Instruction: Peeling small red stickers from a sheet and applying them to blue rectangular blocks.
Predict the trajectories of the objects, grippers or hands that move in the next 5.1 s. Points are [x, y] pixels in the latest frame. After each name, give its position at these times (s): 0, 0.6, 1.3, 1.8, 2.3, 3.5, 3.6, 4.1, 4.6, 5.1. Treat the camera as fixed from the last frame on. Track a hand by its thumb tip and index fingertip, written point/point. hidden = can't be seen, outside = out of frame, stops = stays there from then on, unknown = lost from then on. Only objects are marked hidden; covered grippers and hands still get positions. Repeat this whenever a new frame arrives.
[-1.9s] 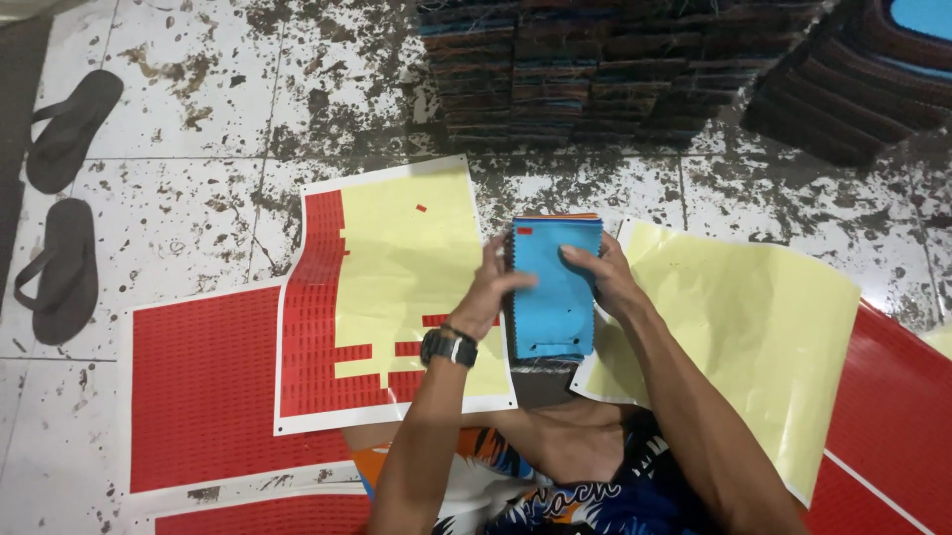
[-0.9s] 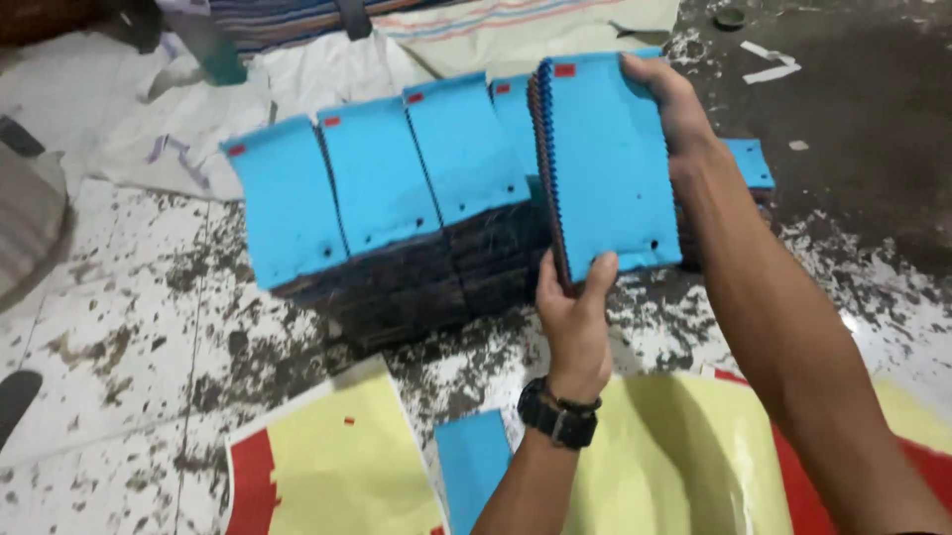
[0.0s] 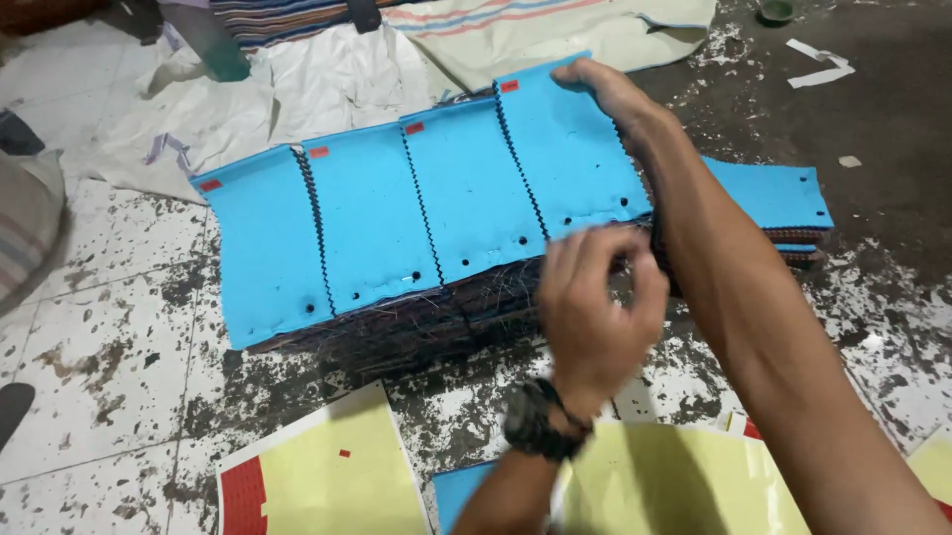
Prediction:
mostly peeled yellow sticker sheet: [677, 490] [677, 490] [677, 490] outside [669, 521] outside outside outside outside [618, 530]
left hand: [632, 252]/[631, 240] [579, 208]/[562, 175] [580, 212]/[569, 165] outside/[678, 519] outside outside outside outside outside outside
right hand: [558, 71]/[552, 86] [515, 124]/[499, 81] [553, 80]/[556, 15] [743, 519]/[745, 492] outside outside outside outside outside outside

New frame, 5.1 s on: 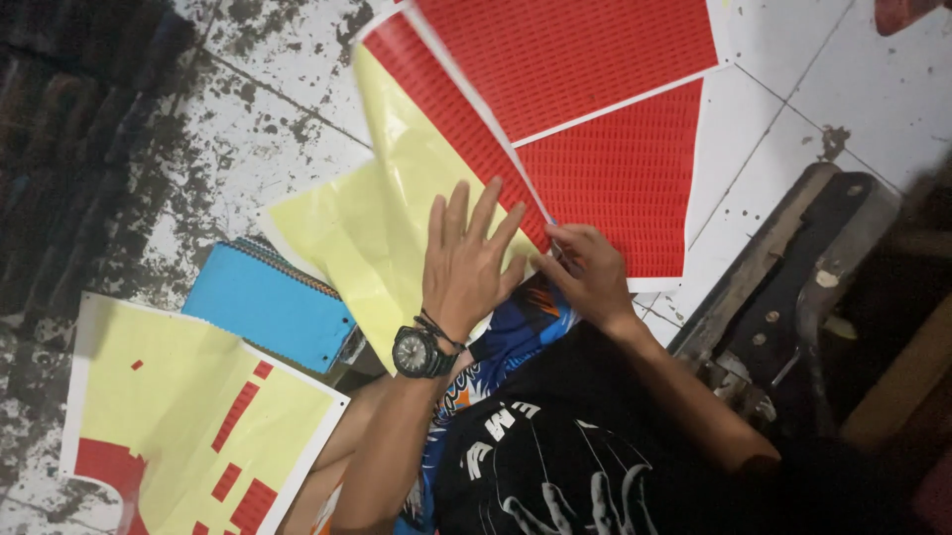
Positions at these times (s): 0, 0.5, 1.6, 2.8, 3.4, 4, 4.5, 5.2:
mostly peeled yellow sticker sheet: [409, 201] [420, 207] [426, 197] [413, 202] [408, 201] [402, 201] [395, 199] [377, 158]
left hand: [525, 255]/[524, 206] [520, 253]/[537, 218] [534, 238]/[531, 235] [534, 244]/[501, 197] [530, 246]/[487, 192] [515, 226]/[504, 175] [526, 225]/[485, 184] [499, 213]/[491, 188]
right hand: [536, 261]/[546, 227] [535, 252]/[550, 228] [542, 252]/[559, 227] [530, 251]/[541, 232] [539, 256]/[538, 235] [529, 241]/[534, 239] [531, 251]/[534, 214] [519, 241]/[535, 206]

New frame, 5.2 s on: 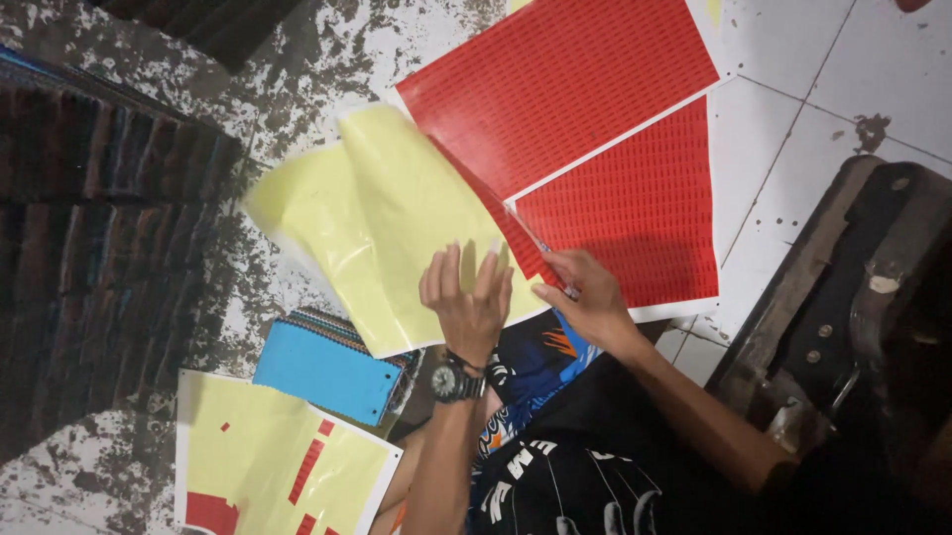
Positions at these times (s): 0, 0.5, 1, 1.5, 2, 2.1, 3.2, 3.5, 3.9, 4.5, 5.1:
blue fabric swatch book: [329, 370] [329, 370] [329, 370] [329, 370] [329, 370] [329, 370] [329, 370] [329, 370] [321, 375] [311, 394] [293, 422]
mostly peeled yellow sticker sheet: [394, 230] [390, 230] [379, 231] [397, 211] stops
small red sticker: hidden hidden hidden [537, 232] [536, 236] [537, 239] [485, 243] [325, 359] [232, 489] [246, 486] [246, 474]
small red sticker: hidden hidden hidden [524, 208] [521, 214] [521, 217] [469, 222] [322, 328] [228, 472] [250, 451] hidden
small red sticker: hidden hidden hidden [501, 191] [492, 191] [493, 193] [440, 209] [318, 320] [222, 466] [241, 448] hidden
small red sticker: hidden hidden hidden [529, 280] [497, 300] [495, 303] [454, 311] [357, 407] [284, 514] hidden hidden
small red sticker: hidden hidden hidden hidden hidden hidden [461, 336] [371, 425] [302, 523] [302, 504] hidden
left hand: [507, 267]/[492, 251] [515, 278]/[508, 266] [560, 246]/[531, 194] [497, 234]/[493, 195] [481, 251]/[480, 200] [479, 253]/[482, 202] [401, 263]/[413, 215] [296, 379]/[316, 329] [222, 512]/[232, 471] [235, 481]/[254, 448] [223, 482]/[260, 454]
right hand: [531, 289]/[542, 254] [538, 276]/[545, 260] [543, 289]/[551, 281] [526, 288]/[530, 275] [530, 280]/[550, 263] [532, 283]/[552, 266] [459, 347]/[461, 330] [396, 344]/[377, 338] [372, 408]/[365, 408] [370, 425]/[349, 429] [284, 437]/[282, 432]

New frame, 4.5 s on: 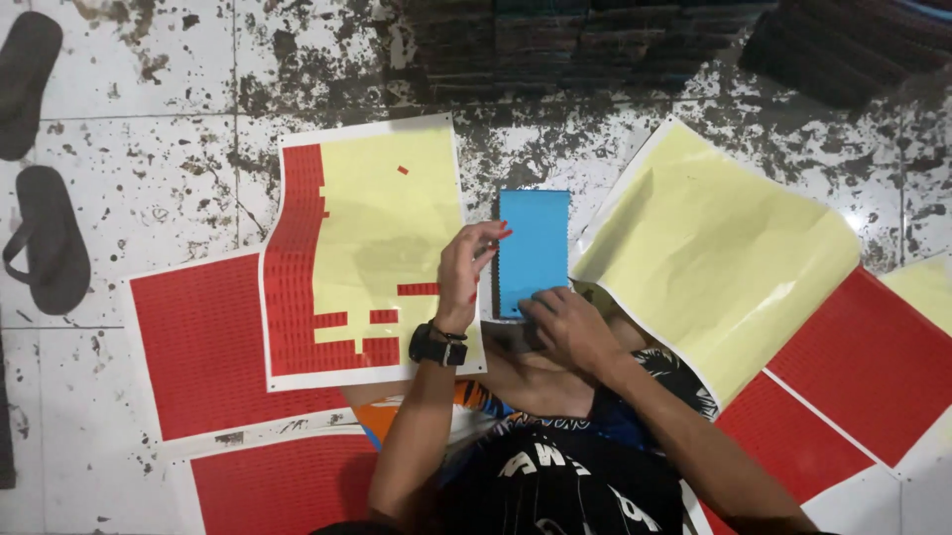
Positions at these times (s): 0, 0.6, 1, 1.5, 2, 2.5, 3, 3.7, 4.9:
small red sticker: [494, 250] [521, 251] [528, 213] [508, 195] [509, 197] [510, 198] hidden hidden hidden
small red sticker: [504, 233] hidden hidden hidden hidden hidden [507, 208] [508, 198] hidden
small red sticker: [504, 224] hidden hidden hidden hidden hidden hidden hidden [498, 201]
left hand: [473, 231]/[502, 233] [493, 229]/[521, 248] [495, 226]/[497, 208] [506, 229]/[501, 212] [506, 234]/[506, 202] [494, 226]/[494, 191] [491, 220]/[499, 183] [502, 216]/[502, 213] [477, 209]/[480, 173]
right hand: [535, 319]/[523, 302] [535, 260]/[531, 254] [532, 216]/[531, 218] [519, 199]/[517, 202] [517, 203]/[524, 204] [539, 197]/[534, 197] [525, 225]/[522, 213] [520, 200]/[516, 202] [519, 234]/[519, 222]

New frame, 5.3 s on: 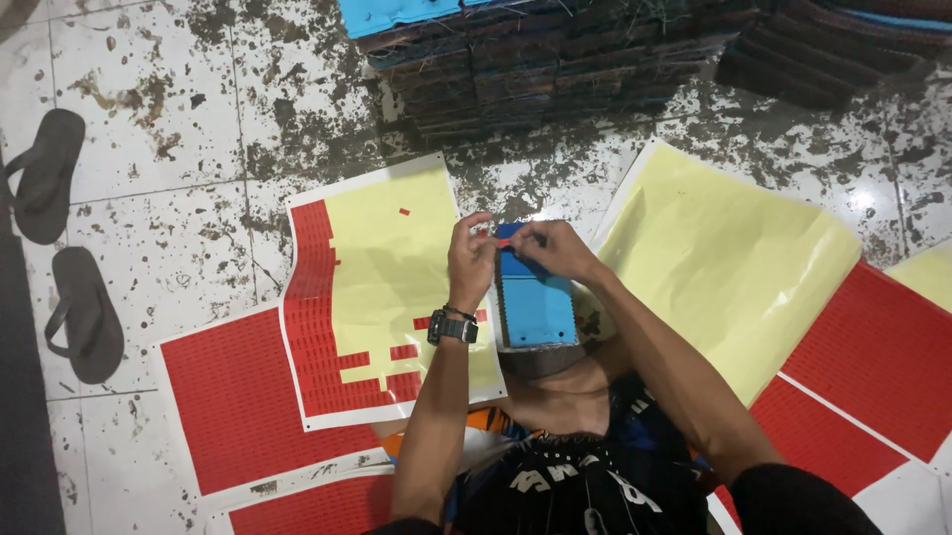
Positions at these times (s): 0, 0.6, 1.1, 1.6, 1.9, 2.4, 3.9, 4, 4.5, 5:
small red sticker: hidden hidden hidden hidden hidden hidden hidden [514, 260] [512, 235] hidden
left hand: [487, 247]/[489, 215] [503, 254]/[504, 239] [499, 255]/[498, 234] [481, 247]/[479, 225] [495, 245]/[491, 224] [507, 251]/[504, 245] [510, 217]/[511, 200] [510, 220]/[509, 202] [507, 260]/[503, 245] [508, 259]/[507, 236]
right hand: [515, 251]/[513, 247] [515, 234]/[516, 238] [526, 229]/[524, 231] [525, 263]/[528, 261] [518, 248]/[516, 243] [520, 234]/[519, 238] [512, 267]/[507, 261] [514, 266]/[510, 262] [521, 235]/[516, 236] [509, 251]/[523, 239]

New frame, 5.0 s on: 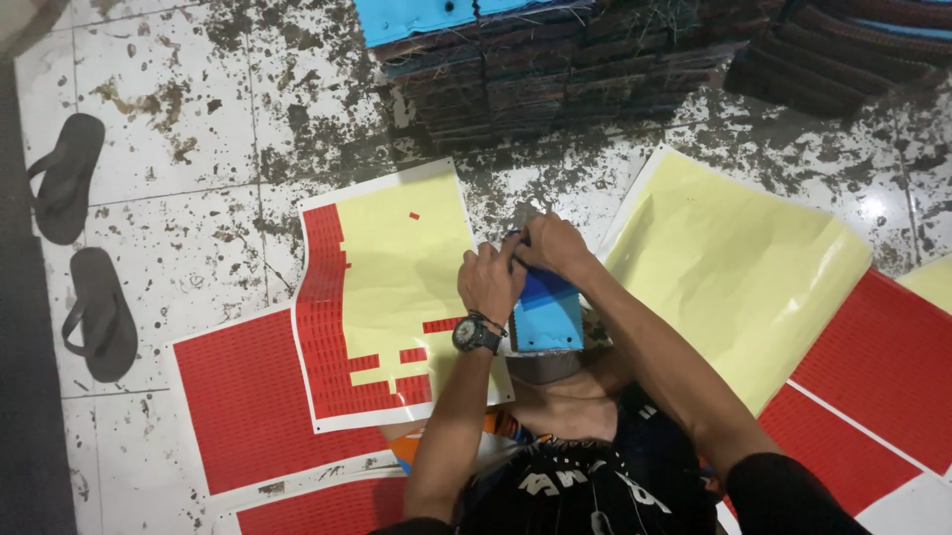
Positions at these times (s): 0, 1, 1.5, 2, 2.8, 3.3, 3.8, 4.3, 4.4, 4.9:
left hand: [516, 262]/[516, 240] [505, 222]/[521, 209] [521, 220]/[524, 206] [521, 220]/[521, 212] [506, 224]/[505, 215] [508, 253]/[502, 243] [522, 265]/[517, 259] [523, 268]/[519, 245] [524, 266]/[520, 244] [507, 264]/[499, 236]
right hand: [517, 255]/[532, 243] [530, 280]/[523, 269] [529, 278]/[526, 274] [528, 282]/[527, 279] [527, 271]/[523, 272] [539, 254]/[533, 256] [528, 243]/[527, 245] [526, 247]/[546, 239] [540, 245]/[547, 227] [552, 243]/[551, 245]

